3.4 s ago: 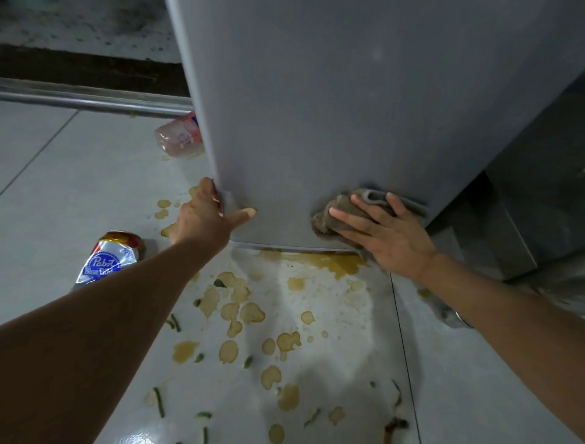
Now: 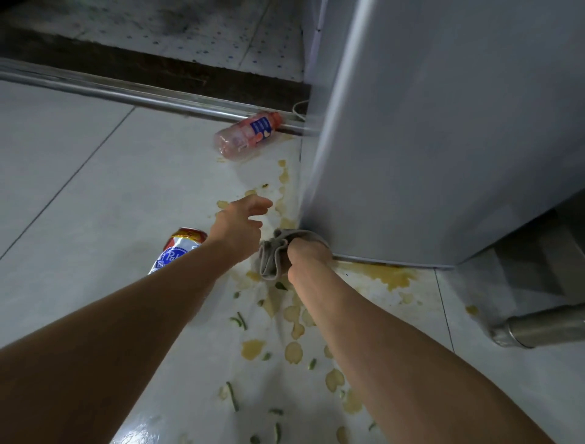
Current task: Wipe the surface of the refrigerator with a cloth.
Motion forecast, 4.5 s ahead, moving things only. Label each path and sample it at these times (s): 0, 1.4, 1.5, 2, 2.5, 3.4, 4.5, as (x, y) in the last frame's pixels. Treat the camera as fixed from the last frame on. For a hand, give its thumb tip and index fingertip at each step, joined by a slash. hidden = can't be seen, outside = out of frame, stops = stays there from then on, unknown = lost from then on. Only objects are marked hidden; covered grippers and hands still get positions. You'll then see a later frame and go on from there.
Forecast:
gray-brown cleaning cloth: (285, 251) hidden hidden hidden hidden outside (455, 276)

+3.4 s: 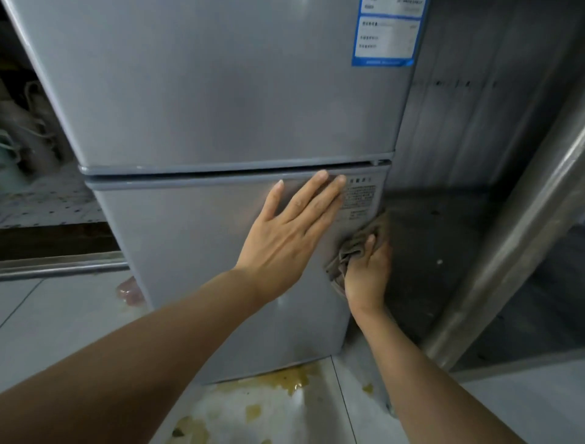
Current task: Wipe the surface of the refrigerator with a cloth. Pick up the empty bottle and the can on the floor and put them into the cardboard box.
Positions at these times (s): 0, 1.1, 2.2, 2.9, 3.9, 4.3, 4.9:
gray-brown cleaning cloth: (356, 251) (337, 365) (308, 342) (252, 107) outside outside outside
left hand: (300, 227)/(336, 188) (297, 343)/(317, 324) (153, 359)/(208, 294) unknown
right hand: (369, 235)/(374, 223) (347, 350)/(347, 342) (289, 318)/(301, 297) unknown

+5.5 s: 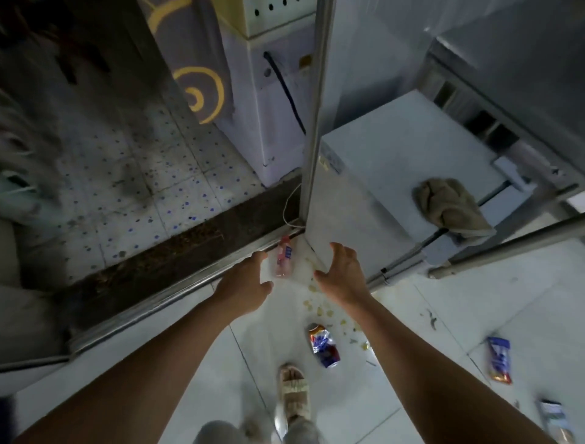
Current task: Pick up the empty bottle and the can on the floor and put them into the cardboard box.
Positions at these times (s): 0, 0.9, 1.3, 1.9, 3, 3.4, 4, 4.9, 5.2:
pink plastic bottle: (285, 256) (285, 256) (285, 255) (301, 283) (333, 328) (396, 372) outside hidden hidden
crushed Pabst beer can: (324, 345) (324, 345) (324, 345) (324, 345) (349, 378) outside outside hidden hidden
left hand: (272, 281)/(264, 251) (283, 268)/(285, 250) (287, 270)/(281, 249) (293, 300)/(296, 276) (319, 345)/(332, 316) (368, 399)/(397, 356) outside unknown
right hand: (314, 270)/(332, 240) (293, 291)/(310, 285) (296, 300)/(312, 294) (314, 327)/(324, 328) (343, 380)/(355, 393) outside unknown

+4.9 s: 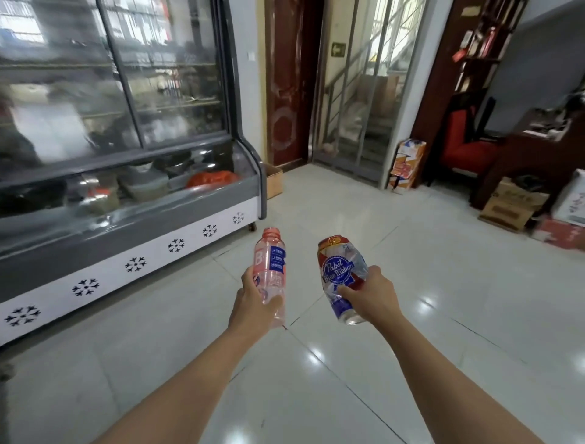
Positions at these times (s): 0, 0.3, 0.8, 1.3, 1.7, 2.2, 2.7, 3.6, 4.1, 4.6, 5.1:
pink plastic bottle: (270, 273) (306, 209) (330, 157) (319, 137) (314, 123) (301, 116) (283, 111) (267, 141) (266, 173) (267, 185) (266, 186)
crushed Pabst beer can: (343, 278) (352, 215) (362, 161) (345, 136) (336, 124) (321, 116) (298, 111) (276, 141) (272, 170) (272, 181) (271, 183)
left hand: (279, 294)/(252, 266) (313, 221)/(292, 200) (339, 163)/(324, 151) (327, 139)/(313, 132) (322, 125)/(310, 119) (309, 114)/(297, 111) (289, 109)/(280, 107) (272, 134)/(265, 136) (269, 166)/(263, 169) (270, 178)/(265, 181) (270, 167)/(265, 170)
right hand: (336, 286)/(360, 275) (349, 215)/(367, 210) (361, 159)/(372, 156) (344, 134)/(352, 131) (335, 122)/(341, 121) (321, 114)/(325, 113) (298, 109)/(302, 108) (276, 137)/(278, 137) (271, 167)/(273, 165) (272, 178)/(274, 177) (273, 168)/(274, 168)

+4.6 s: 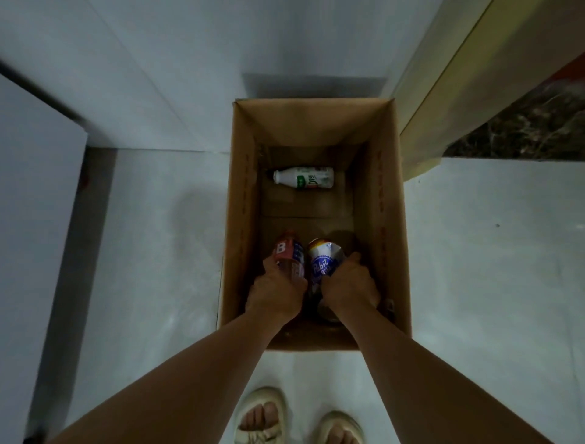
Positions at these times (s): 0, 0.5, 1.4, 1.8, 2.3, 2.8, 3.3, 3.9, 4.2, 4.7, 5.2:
crushed Pabst beer can: (325, 269) (311, 274) (311, 274) (311, 274) hidden hidden hidden hidden hidden hidden hidden
right hand: (324, 275)/(353, 256) (328, 296)/(358, 266) unknown

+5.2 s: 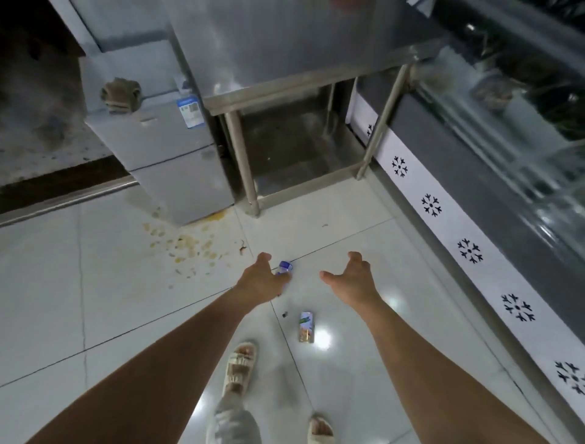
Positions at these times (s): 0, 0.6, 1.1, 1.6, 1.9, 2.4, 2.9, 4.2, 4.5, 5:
tall Pabst beer can: (282, 273) (282, 273) (282, 273) (282, 278) (283, 277) (286, 274) (305, 235) outside hidden hidden
short white can with green label: (306, 327) (306, 327) (307, 325) (305, 314) (302, 297) (309, 294) (338, 260) hidden hidden hidden
left hand: (291, 268)/(270, 253) (294, 283)/(287, 270) (290, 311)/(286, 300) (287, 295)/(281, 282) (285, 286)/(277, 273) (287, 283)/(279, 272) (308, 251)/(293, 229) unknown
right hand: (320, 271)/(350, 254) (308, 296)/(328, 293) (298, 321)/(316, 321) (295, 311)/(311, 311) (293, 295)/(307, 294) (299, 291)/(313, 291) (324, 258)/(344, 257) unknown

